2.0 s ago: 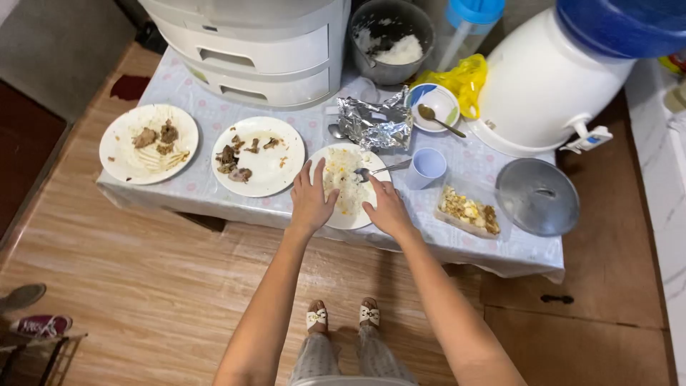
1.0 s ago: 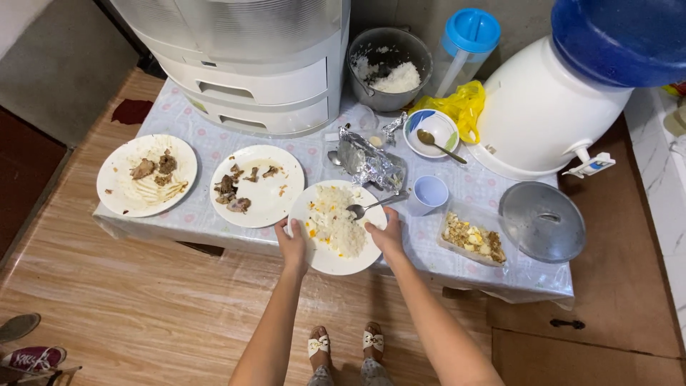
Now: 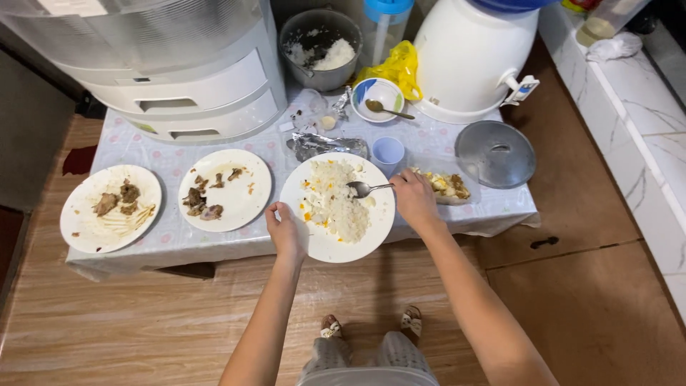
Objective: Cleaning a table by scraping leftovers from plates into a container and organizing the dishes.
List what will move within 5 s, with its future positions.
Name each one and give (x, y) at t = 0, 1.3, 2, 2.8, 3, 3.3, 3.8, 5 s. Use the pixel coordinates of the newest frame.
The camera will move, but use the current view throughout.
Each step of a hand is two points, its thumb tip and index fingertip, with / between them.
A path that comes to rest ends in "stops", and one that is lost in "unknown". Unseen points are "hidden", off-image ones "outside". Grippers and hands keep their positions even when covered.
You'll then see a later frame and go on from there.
white plate (rice leftovers): (337, 207) (421, 193) (438, 203) (439, 190) (441, 194) (441, 198) (449, 193) (434, 197)
metal spoon: (373, 188) (462, 183) (470, 168) (471, 179) (468, 173) (478, 161) (468, 176) (479, 167)
left hand: (280, 204)/(284, 206) (380, 218)/(379, 219) (407, 231)/(401, 232) (415, 225)/(408, 224) (416, 227)/(409, 228) (414, 229)/(407, 230) (420, 223)/(412, 224) (404, 231)/(399, 230)
right hand: (392, 188)/(391, 184) (499, 194)/(481, 185) (506, 183)/(489, 170) (509, 180)/(491, 175) (510, 176)/(487, 170) (509, 176)/(492, 164) (500, 180)/(485, 176) (520, 171)/(504, 165)

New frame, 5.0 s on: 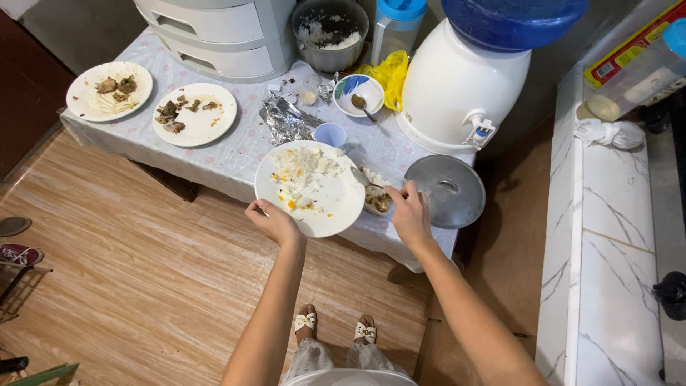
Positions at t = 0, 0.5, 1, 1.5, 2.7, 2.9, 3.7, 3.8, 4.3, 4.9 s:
white plate (rice leftovers): (310, 189) (324, 198) (330, 204) (319, 208) (331, 211) (326, 210) (319, 202) (319, 201) (318, 197) (307, 190)
metal spoon: (371, 184) (341, 197) (350, 200) (373, 189) (368, 190) (366, 186) (324, 200) (328, 193) (352, 195) (343, 208)
left hand: (259, 201)/(262, 202) (274, 203)/(276, 203) (282, 206)/(285, 206) (271, 208)/(274, 208) (281, 203)/(284, 204) (276, 203)/(280, 204) (272, 197)/(274, 198) (273, 195)/(276, 197) (271, 192)/(273, 194) (265, 196)/(266, 196)
right hand: (401, 202)/(386, 189) (367, 209)/(353, 201) (376, 214)/(361, 204) (394, 206)/(382, 194) (385, 208)/(375, 194) (383, 207)/(372, 194) (351, 213)/(338, 207) (349, 210)/(335, 199) (369, 213)/(358, 202) (361, 223)/(349, 215)

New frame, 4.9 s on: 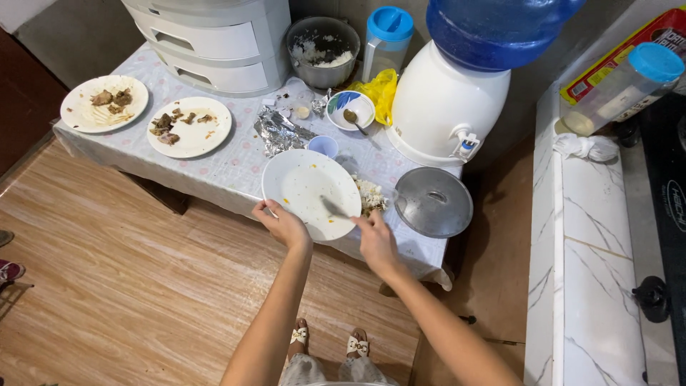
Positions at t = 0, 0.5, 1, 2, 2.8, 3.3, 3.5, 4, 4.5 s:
white plate (rice leftovers): (311, 195) (312, 197) (310, 206) (231, 166) (250, 168) stops
metal spoon: (344, 214) (353, 206) (364, 199) (247, 157) (235, 140) (231, 138) (230, 130) (241, 142) (342, 206)
white plate (meat scraps and bones): (189, 128) (189, 128) (189, 128) (189, 128) (189, 128) (193, 122) (190, 119) (225, 141) (319, 206)
left hand: (268, 201)/(269, 201) (269, 201)/(269, 201) (260, 228)/(265, 226) (187, 175)/(192, 179) (205, 164)/(209, 172) (189, 144)/(183, 147) (182, 143)/(175, 147) (194, 168)/(188, 166) (285, 227)/(276, 222)
right hand: (361, 229)/(350, 221) (372, 223)/(359, 212) (376, 216)/(373, 206) (261, 175)/(253, 160) (249, 160)/(240, 144) (245, 153)/(239, 141) (244, 148)/(238, 136) (263, 161)/(254, 147) (369, 222)/(359, 209)

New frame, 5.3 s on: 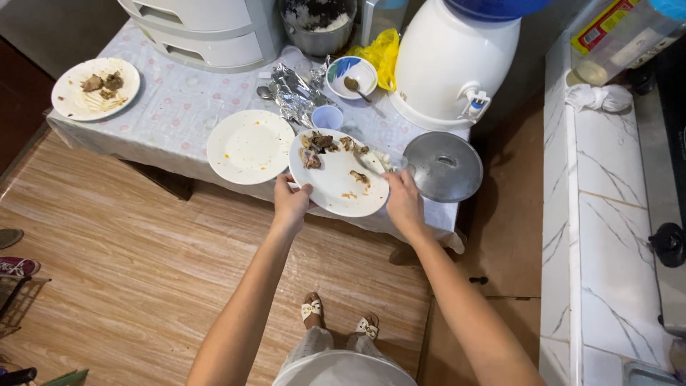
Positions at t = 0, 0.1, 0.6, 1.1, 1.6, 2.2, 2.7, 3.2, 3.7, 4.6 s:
metal spoon: (375, 167) (365, 178) (354, 152) (353, 151) (347, 158) (343, 160) (350, 161) (363, 151) (334, 182) (371, 162)
white plate (meat scraps and bones): (339, 173) (337, 168) (332, 166) (329, 168) (329, 172) (327, 170) (322, 163) (323, 165) (321, 142) (313, 147)
left hand: (310, 185)/(299, 177) (309, 180)/(299, 174) (307, 176)/(297, 168) (301, 176)/(291, 169) (304, 178)/(294, 170) (301, 175)/(292, 168) (294, 171)/(284, 163) (294, 174)/(284, 166) (295, 163)/(284, 156) (287, 164)/(276, 157)
right hand: (392, 190)/(385, 176) (390, 193)/(377, 181) (372, 175)/(361, 157) (374, 175)/(366, 159) (361, 178)/(351, 162) (360, 178)/(349, 165) (367, 180)/(357, 165) (377, 172)/(370, 154) (364, 206)/(351, 189) (382, 182)/(375, 164)

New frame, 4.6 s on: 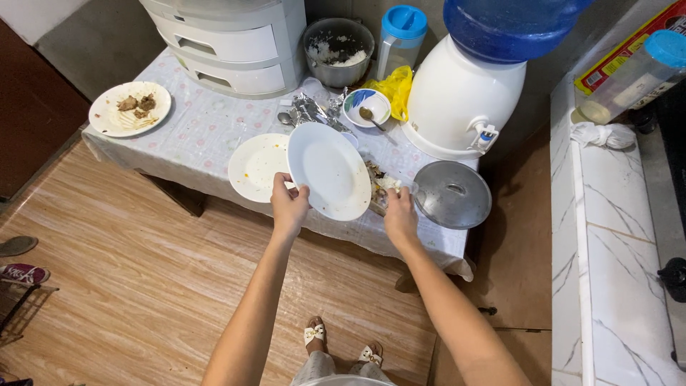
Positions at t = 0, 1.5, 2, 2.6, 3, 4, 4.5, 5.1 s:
metal spoon: (384, 188) (270, 157) (273, 159) (280, 165) (299, 167) (295, 168) (274, 162) (281, 164)
white plate (meat scraps and bones): (329, 172) (247, 172) (258, 171) (263, 166) stops
left hand: (305, 187)/(295, 179) (222, 194)/(211, 194) (231, 190)/(222, 188) (240, 187)/(230, 192) (247, 186)/(231, 186) (273, 159)/(267, 156) (225, 132)/(221, 130) (295, 115)/(287, 122)
right hand: (394, 207)/(388, 190) (281, 167)/(271, 156) (284, 168)/(273, 156) (291, 174)/(283, 164) (310, 177)/(303, 166) (312, 169)/(302, 163) (285, 159)/(276, 154) (289, 120)/(284, 113)

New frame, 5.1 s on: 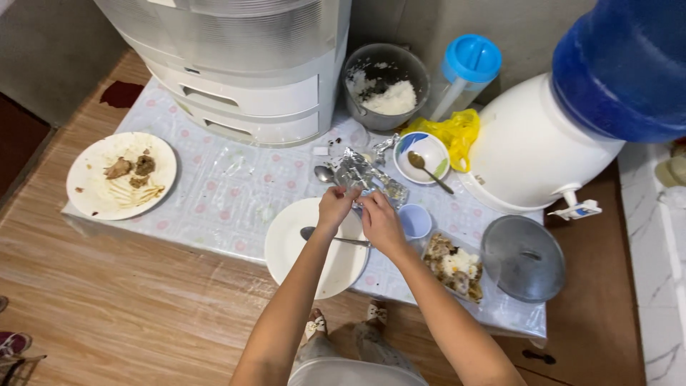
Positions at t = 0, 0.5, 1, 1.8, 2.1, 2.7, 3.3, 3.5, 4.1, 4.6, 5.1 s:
large aluminum foil sheet: (367, 180) (376, 165) (391, 174) (393, 169) (363, 176) (342, 191) (337, 192) (349, 190) (329, 187) (317, 193) (341, 206)
small aluminum foil scrap: (384, 148) (384, 148) (384, 148) (384, 148) (384, 148) (384, 150) (393, 145) (370, 167) (341, 162) (324, 169) (359, 188)
small clear plastic sauce cup: hidden hidden hidden (367, 159) (367, 159) (367, 159) (367, 159) (367, 159) (364, 160) (362, 166) (424, 189)
left hand: (357, 189)/(342, 191) (374, 175)/(368, 177) (389, 186)/(385, 187) (414, 195)/(386, 167) (373, 178)/(363, 172) (337, 190)/(332, 186) (329, 186)/(325, 184) (344, 171)/(347, 173) (330, 184)/(318, 175) (316, 190)/(305, 185) (344, 206)/(336, 197)
right hand: (365, 211)/(359, 203) (391, 208)/(404, 170) (399, 209)/(423, 145) (397, 188)/(403, 178) (378, 201)/(382, 178) (377, 184)/(378, 175) (387, 176)/(389, 164) (371, 193)/(368, 189) (362, 179)/(379, 158) (353, 169)/(373, 158) (410, 196)/(438, 182)

